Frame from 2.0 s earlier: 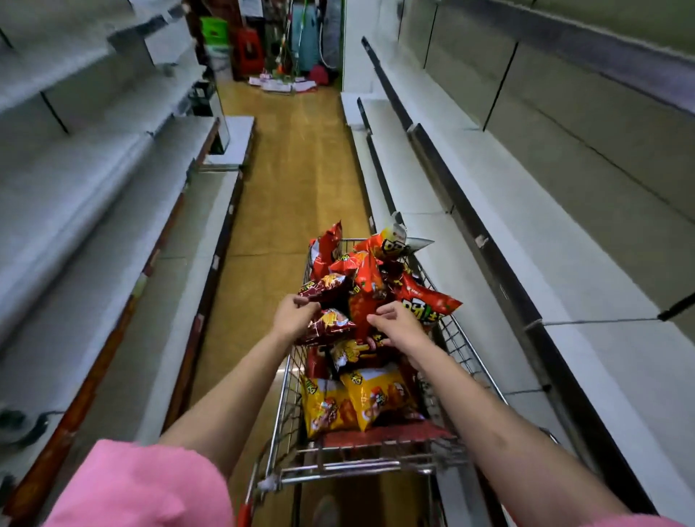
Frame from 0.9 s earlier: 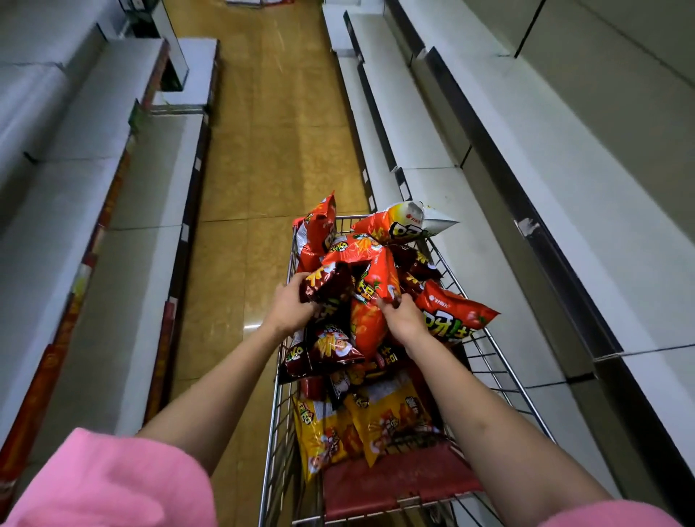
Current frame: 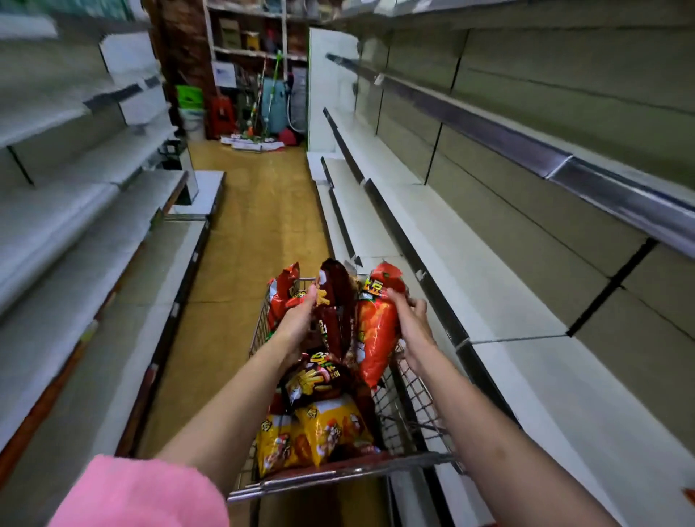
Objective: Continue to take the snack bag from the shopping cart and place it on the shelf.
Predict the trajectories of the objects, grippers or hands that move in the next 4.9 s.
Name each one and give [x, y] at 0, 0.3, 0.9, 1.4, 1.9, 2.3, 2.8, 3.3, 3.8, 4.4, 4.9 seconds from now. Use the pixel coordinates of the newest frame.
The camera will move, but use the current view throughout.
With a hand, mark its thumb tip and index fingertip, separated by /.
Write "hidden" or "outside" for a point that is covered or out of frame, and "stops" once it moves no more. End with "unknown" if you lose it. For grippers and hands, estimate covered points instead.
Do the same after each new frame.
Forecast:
dark brown potato snack bag: [333, 308] [334, 302] [305, 256] [237, 251] [186, 191] [273, 248] [419, 331] outside hidden hidden hidden
red tomato potato snack bag: [378, 323] [389, 316] [395, 285] [333, 270] [354, 244] [306, 247] [464, 484] hidden hidden hidden hidden
left hand: [317, 287]/[333, 306] [329, 281]/[335, 289] [285, 254]/[288, 211] [209, 240]/[241, 238] [185, 222]/[167, 175] [265, 299]/[282, 233] [389, 311]/[391, 379] outside unknown
right hand: [383, 291]/[395, 303] [406, 277]/[403, 282] [375, 280]/[398, 261] [293, 253]/[322, 257] [380, 211]/[351, 221] [311, 255]/[334, 236] unknown

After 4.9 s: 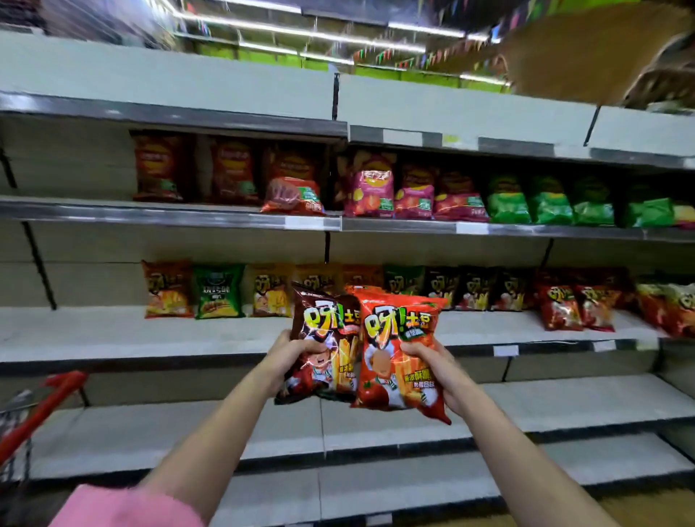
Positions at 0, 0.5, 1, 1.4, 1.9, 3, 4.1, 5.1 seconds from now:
dark brown potato snack bag: [323, 346] [423, 345] [456, 315] [448, 319] [445, 312] [431, 315] stops
red tomato potato snack bag: [399, 353] [491, 365] [511, 330] [498, 332] [485, 320] [470, 311] [621, 324] [612, 312]
left hand: [329, 351]/[311, 336] [438, 346]/[422, 338] [468, 311]/[452, 301] [456, 317]/[444, 309] [454, 310]/[442, 302] [477, 300]/[460, 300] [627, 304]/[624, 310] [640, 299]/[615, 297]
right hand: [396, 348]/[403, 339] [492, 351]/[497, 350] [508, 310]/[514, 312] [500, 311]/[502, 315] [495, 303]/[493, 303] [497, 297]/[492, 293] [659, 309]/[654, 312] [637, 299]/[633, 305]

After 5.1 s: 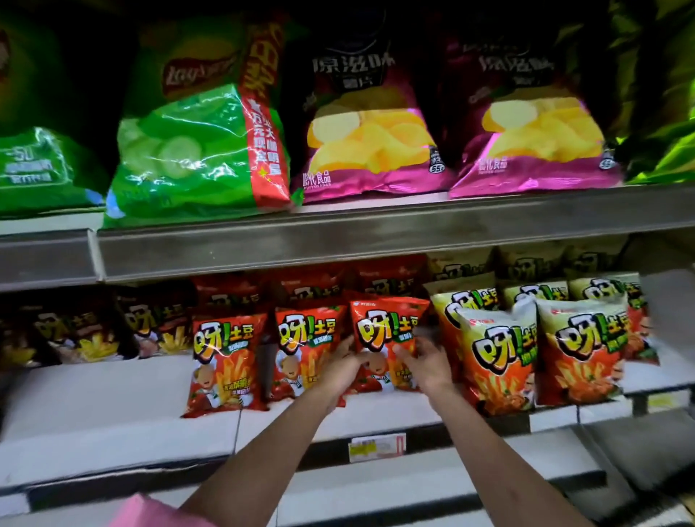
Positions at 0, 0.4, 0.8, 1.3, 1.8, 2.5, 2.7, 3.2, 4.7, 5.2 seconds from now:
left hand: [375, 350]/[355, 333] [357, 357]/[359, 354] [205, 381]/[210, 383] outside unknown
right hand: [389, 343]/[406, 342] [393, 349]/[422, 336] [261, 366]/[287, 349] outside unknown

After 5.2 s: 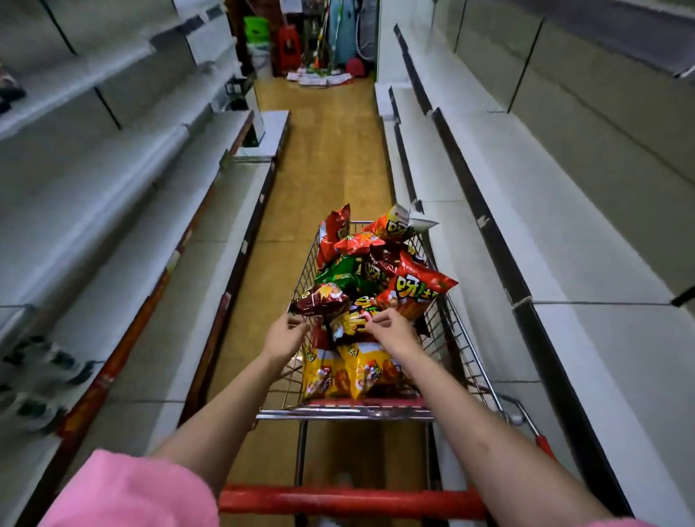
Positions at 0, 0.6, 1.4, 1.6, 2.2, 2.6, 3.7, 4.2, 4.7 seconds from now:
dark brown potato snack bag: [321, 300] [317, 290] [341, 269] [345, 271] [339, 273] [342, 273] [456, 324] [470, 280] [448, 284]
red tomato potato snack bag: [414, 288] [414, 288] [414, 288] [414, 288] [404, 282] [397, 285] [545, 351] [663, 379] [576, 401]
left hand: [307, 325]/[305, 325] [289, 288]/[293, 285] [326, 235]/[336, 254] [339, 252]/[340, 264] [336, 261]/[334, 276] [341, 264]/[346, 281] [438, 275]/[451, 302] [468, 244]/[468, 271] [457, 240]/[459, 233]
right hand: [366, 321]/[370, 321] [330, 291]/[348, 294] [383, 256]/[381, 252] [385, 249]/[382, 248] [416, 286]/[435, 261] [401, 288]/[416, 280] [497, 317]/[491, 315] [662, 377]/outside [548, 361]/[657, 385]

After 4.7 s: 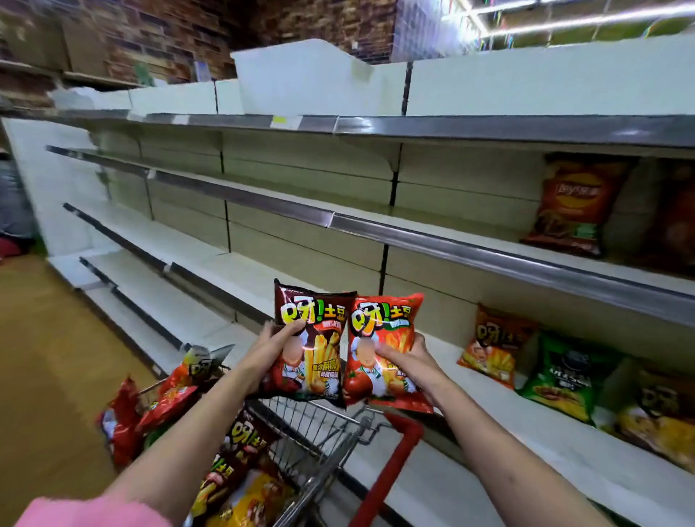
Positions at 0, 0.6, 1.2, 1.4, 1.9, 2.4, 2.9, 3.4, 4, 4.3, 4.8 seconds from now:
dark brown potato snack bag: [309, 344] [418, 391] [591, 484] [653, 526] outside outside hidden hidden outside outside outside
red tomato potato snack bag: [384, 351] [515, 431] outside outside outside hidden hidden hidden hidden hidden hidden
left hand: [305, 318]/[290, 322] [424, 371]/[407, 372] [633, 469]/[576, 448] outside/[622, 475] outside outside unknown
right hand: [368, 342]/[396, 333] [491, 418]/[535, 412] outside outside outside unknown

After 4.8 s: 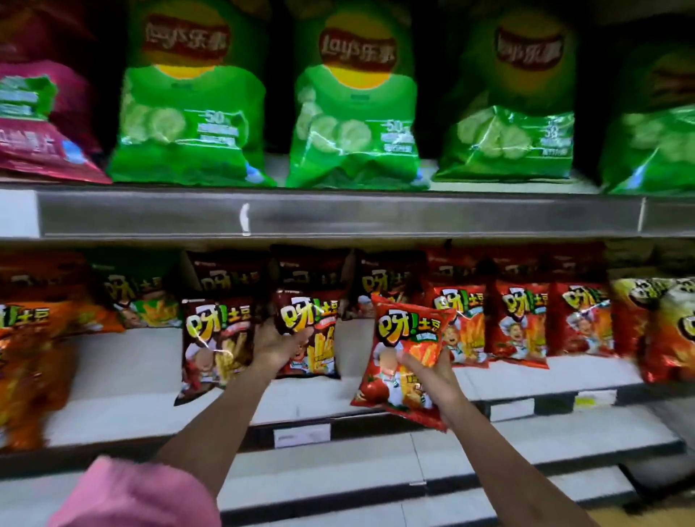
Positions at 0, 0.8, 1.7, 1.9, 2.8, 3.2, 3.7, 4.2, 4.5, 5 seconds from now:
red tomato potato snack bag: [405, 361] [357, 345] [508, 394] [490, 367] [450, 349] [456, 341] [456, 341] hidden hidden hidden
left hand: [313, 333]/[295, 322] [341, 331]/[315, 327] [564, 394]/[497, 380] [536, 369]/[495, 356] [476, 353]/[439, 348] [409, 391]/[385, 389] outside unknown
right hand: [396, 345]/[429, 334] [360, 345]/[377, 322] [575, 427]/[554, 380] [544, 388]/[527, 358] [496, 374]/[505, 363] [441, 402]/[466, 391] outside unknown

